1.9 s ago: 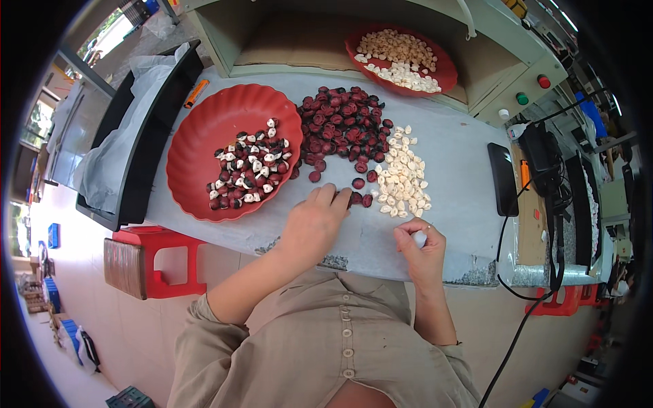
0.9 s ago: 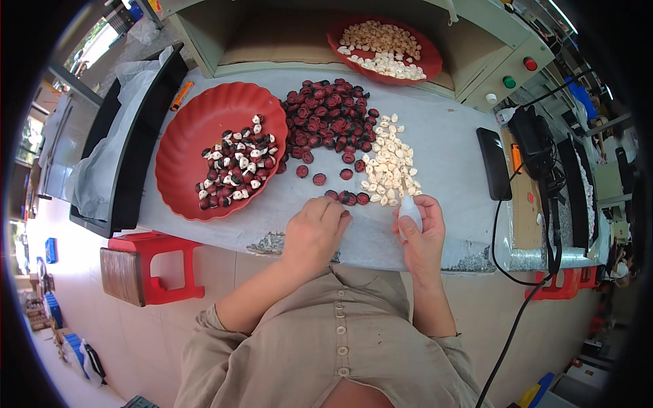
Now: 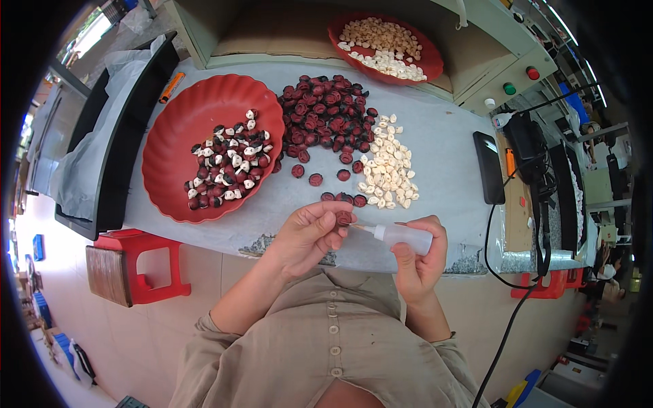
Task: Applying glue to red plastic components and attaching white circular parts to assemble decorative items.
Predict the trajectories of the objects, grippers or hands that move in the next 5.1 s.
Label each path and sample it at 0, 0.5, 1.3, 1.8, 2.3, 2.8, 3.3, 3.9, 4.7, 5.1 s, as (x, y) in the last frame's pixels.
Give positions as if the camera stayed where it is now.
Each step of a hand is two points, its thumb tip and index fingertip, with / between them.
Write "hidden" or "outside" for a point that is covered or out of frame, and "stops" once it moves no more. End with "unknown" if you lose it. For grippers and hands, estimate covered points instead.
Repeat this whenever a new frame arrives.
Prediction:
translucent glue bottle: (404, 238) (401, 240) (398, 246) (404, 246) (403, 236) (406, 237) (448, 221) (422, 209) (423, 208) (428, 207)
right hand: (397, 241)/(409, 225) (391, 243)/(407, 227) (383, 249)/(405, 230) (388, 252)/(408, 234) (395, 238)/(409, 220) (394, 241)/(410, 223) (445, 220)/(451, 209) (410, 203)/(410, 194) (413, 208)/(414, 200) (405, 209)/(405, 201)

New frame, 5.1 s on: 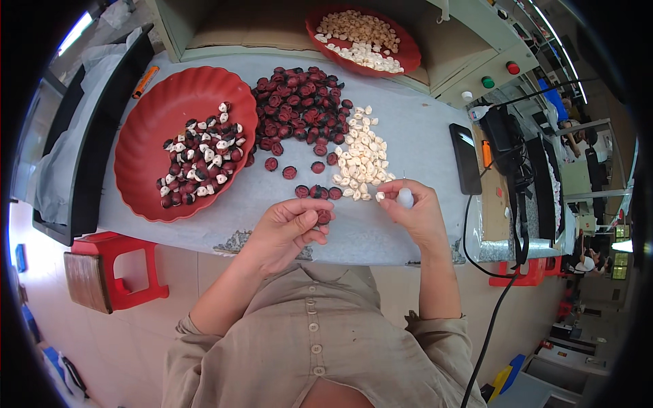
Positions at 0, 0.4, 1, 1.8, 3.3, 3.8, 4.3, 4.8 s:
translucent glue bottle: (405, 198) (371, 222) (360, 228) (407, 219) (390, 212) (375, 224) (371, 230) (371, 230)
dark red plastic component: (302, 191) (302, 191) (302, 191) (302, 191) (312, 211) stops
small white round part: (380, 196) (339, 217) (332, 220) hidden hidden hidden hidden hidden
left hand: (312, 212)/(327, 206) (318, 208)/(335, 206) (322, 209)/(335, 207) (330, 226)/(338, 219) (304, 212)/(316, 193) (301, 208)/(320, 194) stops
right hand: (382, 200)/(382, 192) (347, 224)/(343, 211) (345, 229)/(336, 213) (408, 219)/(409, 205) (399, 217)/(393, 197) (371, 228)/(379, 211) (362, 236)/(378, 216) (356, 238)/(376, 217)

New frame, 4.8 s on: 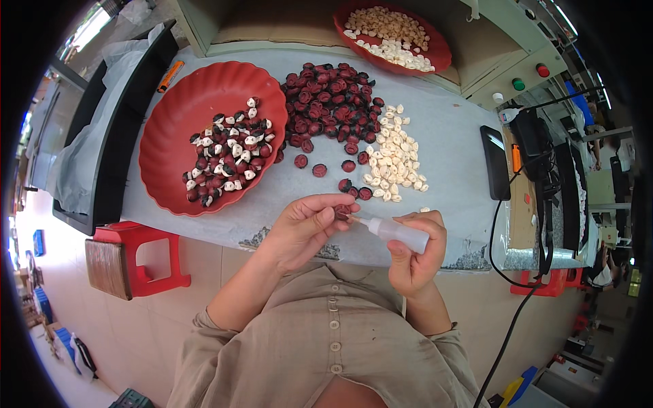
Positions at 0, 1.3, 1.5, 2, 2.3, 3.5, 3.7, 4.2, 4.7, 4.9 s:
translucent glue bottle: (400, 234) (404, 224) (403, 223) (410, 219) (454, 208) (423, 213) (432, 210) (426, 211) (386, 214) (386, 214)
small white round part: (424, 210) (424, 210) (424, 210) (424, 210) (424, 210) (408, 207) (410, 207) (407, 209) (353, 215) (349, 215)
right hand: (385, 241)/(406, 221) (398, 228)/(410, 211) (394, 226)/(409, 209) (400, 222)/(414, 206) (456, 211)/(461, 193) (408, 214)/(415, 203) (413, 213)/(417, 204) (409, 213)/(413, 206) (358, 222)/(361, 209) (358, 222)/(361, 210)

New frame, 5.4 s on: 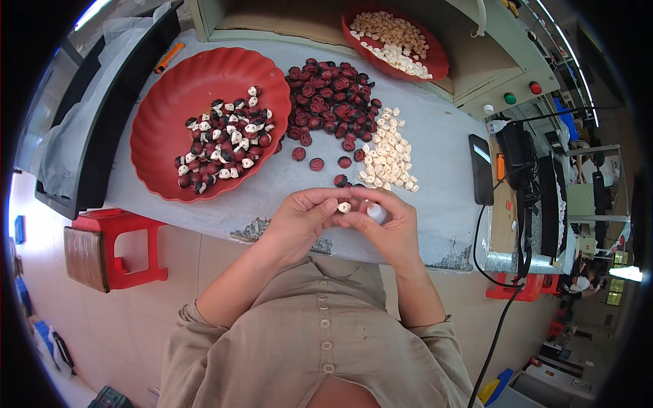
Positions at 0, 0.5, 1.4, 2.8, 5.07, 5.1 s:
translucent glue bottle: (375, 212) (413, 216) (411, 218) (396, 228) stops
dark red plastic component: (340, 207) (336, 210) hidden (179, 121) stops
dark red plastic component: (341, 181) (341, 181) hidden (334, 204) stops
small white round part: (344, 207) hidden hidden (176, 122) stops
left hand: (340, 200)/(355, 193) (340, 213)/(348, 201) (338, 186)/(340, 175) (320, 199)/(338, 192) stops
right hand: (355, 217)/(360, 194) (407, 212)/(415, 200) (412, 215)/(415, 196) (381, 233)/(398, 216) (386, 227)/(402, 212) (385, 227)/(402, 211)

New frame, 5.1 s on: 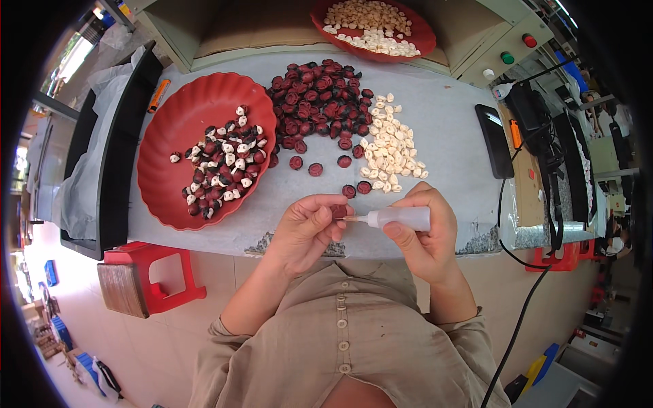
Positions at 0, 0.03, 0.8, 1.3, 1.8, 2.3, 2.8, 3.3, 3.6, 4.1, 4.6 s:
translucent glue bottle: (400, 218) (400, 218) (457, 181) (420, 184) (415, 193) (407, 188) (406, 200) (380, 210) (377, 212) (387, 204) (384, 205)
dark red plastic component: (338, 212) (337, 212) (338, 213) (339, 214) (340, 214) (341, 214) (348, 206) stops
small white round part: hidden hidden hidden hidden hidden (393, 185) (381, 203) (355, 206) stops
right hand: (388, 224)/(404, 206) (387, 225)/(403, 205) (454, 183)/(461, 172) (407, 186)/(412, 181) (403, 196)/(407, 186) (393, 191)/(400, 179) (387, 204)/(383, 193) (364, 213)/(361, 197) (362, 213)/(359, 198) (361, 205)/(362, 196) (366, 207)/(365, 197)

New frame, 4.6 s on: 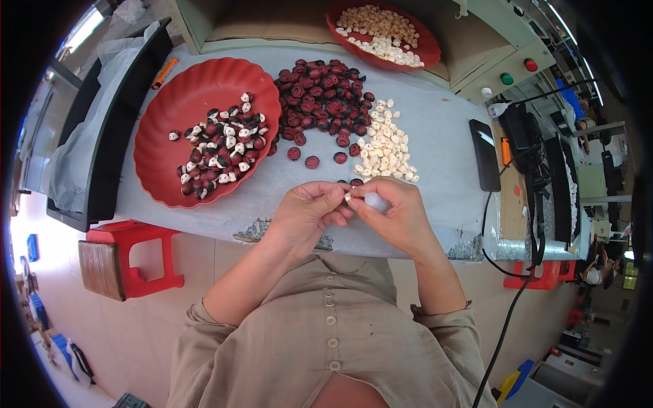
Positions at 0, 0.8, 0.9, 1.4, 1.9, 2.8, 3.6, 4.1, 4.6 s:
translucent glue bottle: (375, 202) (405, 208) (405, 209) (409, 205) (410, 204) (412, 194) (421, 201) (403, 210) (399, 216)
dark red plastic component: (342, 183) (342, 183) (342, 183) (342, 183) (343, 186) (330, 189) (344, 196) (338, 196) hidden
left hand: (338, 188)/(349, 189) (341, 209)/(349, 201) (343, 210)/(351, 205) (226, 169)/(228, 155) (343, 191)/(348, 175) (326, 181)/(330, 168) (331, 191)/(348, 184) (324, 192)/(344, 183) unknown
right hand: (358, 203)/(358, 193) (399, 202)/(404, 189) (400, 202)/(405, 190) (406, 203)/(413, 187) (417, 199)/(411, 184) (413, 197)/(415, 183) (423, 203)/(428, 187) (396, 216)/(408, 198) (388, 222)/(403, 205)

